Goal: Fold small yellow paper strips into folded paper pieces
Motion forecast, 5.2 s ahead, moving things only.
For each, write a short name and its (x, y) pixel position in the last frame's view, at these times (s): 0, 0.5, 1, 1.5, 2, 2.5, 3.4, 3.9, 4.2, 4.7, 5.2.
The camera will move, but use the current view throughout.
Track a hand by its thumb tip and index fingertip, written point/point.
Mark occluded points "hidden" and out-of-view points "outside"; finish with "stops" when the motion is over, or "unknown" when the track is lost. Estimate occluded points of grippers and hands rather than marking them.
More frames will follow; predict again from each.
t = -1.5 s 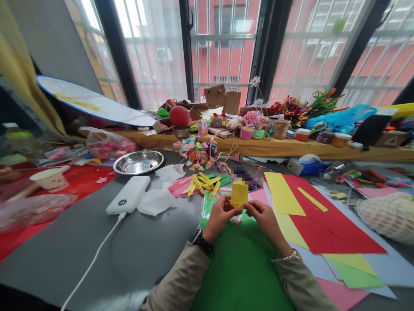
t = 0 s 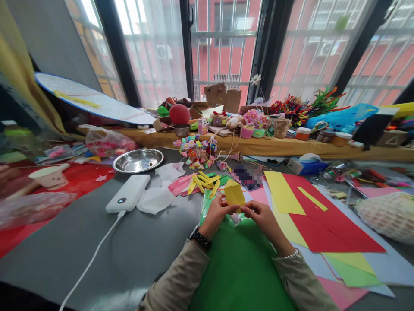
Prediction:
left hand: (240, 206)/(234, 195) (239, 205)/(232, 195) (239, 205)/(231, 194) (237, 202)/(230, 195) (238, 203)/(231, 196) (238, 203)/(230, 195) (238, 201)/(229, 195) (236, 200)/(229, 194) (238, 202)/(231, 192) (236, 199)/(233, 194) (231, 194)/(225, 188)
right hand: (242, 208)/(241, 212) (240, 209)/(240, 213) (238, 210)/(239, 216) (241, 208)/(239, 212) (240, 210)/(238, 213) (239, 209)/(239, 213) (240, 206)/(240, 213) (240, 205)/(239, 211) (241, 205)/(242, 213) (240, 206)/(239, 211) (251, 199)/(248, 200)

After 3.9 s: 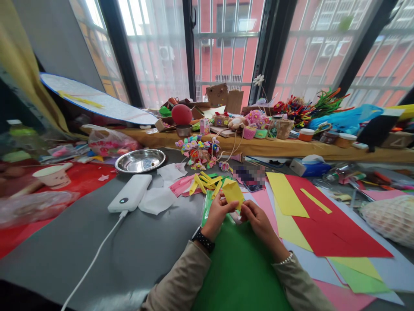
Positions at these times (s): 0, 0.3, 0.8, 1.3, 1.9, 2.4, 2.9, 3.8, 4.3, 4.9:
small yellow folded paper: (234, 194) (233, 196) (230, 196) (241, 193) (242, 213) (239, 220) (239, 222) (239, 225) (239, 221) (239, 221)
left hand: (238, 201)/(231, 195) (241, 203)/(233, 193) (238, 200)/(235, 195) (233, 195)/(227, 189) (241, 202)/(243, 201) (243, 205)/(243, 208) (243, 206)/(243, 209) (244, 208)/(244, 213) (242, 205)/(241, 209) (242, 206)/(241, 211)
right hand: (243, 206)/(242, 212) (243, 206)/(244, 214) (242, 208)/(241, 212) (254, 200)/(250, 201) (253, 202)/(251, 203) (250, 204)/(246, 206) (249, 206)/(246, 207) (247, 206)/(247, 210) (248, 205)/(247, 208) (248, 206)/(250, 211)

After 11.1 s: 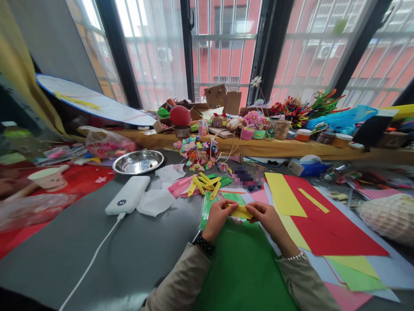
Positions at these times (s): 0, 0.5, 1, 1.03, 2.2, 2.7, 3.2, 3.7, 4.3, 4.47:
right hand: (247, 206)/(245, 208) (247, 208)/(245, 209) (247, 207)/(245, 209) (247, 207)/(245, 209) (245, 209)/(244, 212) (248, 206)/(248, 211) (248, 206)/(250, 213) (248, 206)/(247, 213) (251, 203)/(255, 212) (251, 203)/(254, 212)

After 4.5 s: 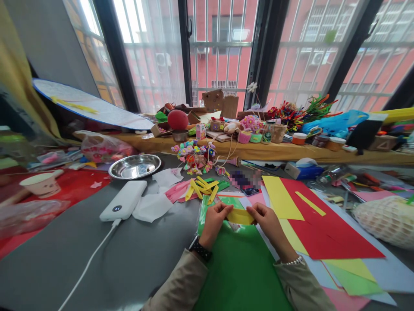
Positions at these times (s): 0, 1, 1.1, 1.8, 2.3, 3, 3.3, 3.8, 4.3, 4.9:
small yellow folded paper: (241, 217) (242, 204) (243, 205) (240, 209) (239, 210) (239, 211) (237, 210) (237, 210) (238, 212) (238, 215)
left hand: (233, 206)/(231, 212) (242, 215)/(240, 213) (241, 214)/(240, 214) (236, 208)/(238, 203) (235, 208)/(238, 204) (235, 206)/(236, 207) (237, 210)/(234, 204) (236, 210)/(234, 208) (236, 209)/(234, 210) (240, 213)/(237, 218)
right hand: (248, 207)/(252, 217) (243, 212)/(247, 218) (244, 211)/(246, 216) (247, 209)/(245, 208) (248, 209)/(244, 203) (247, 210)/(242, 207) (248, 208)/(243, 206) (248, 211)/(243, 209) (246, 211)/(244, 211) (244, 212)/(243, 215)

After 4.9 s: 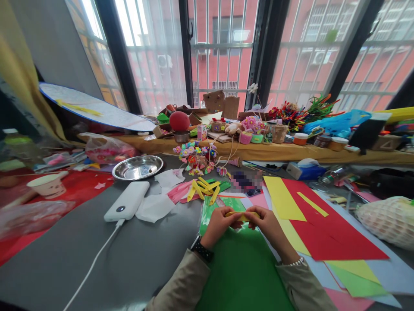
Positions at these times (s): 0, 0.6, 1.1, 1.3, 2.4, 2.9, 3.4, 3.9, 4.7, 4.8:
left hand: (242, 214)/(240, 218) (242, 216)/(242, 217) (237, 208)/(239, 212) (237, 208)/(237, 213) (240, 211)/(241, 214) (242, 213)/(244, 221) (245, 217)/(247, 227) (241, 211)/(242, 219) stops

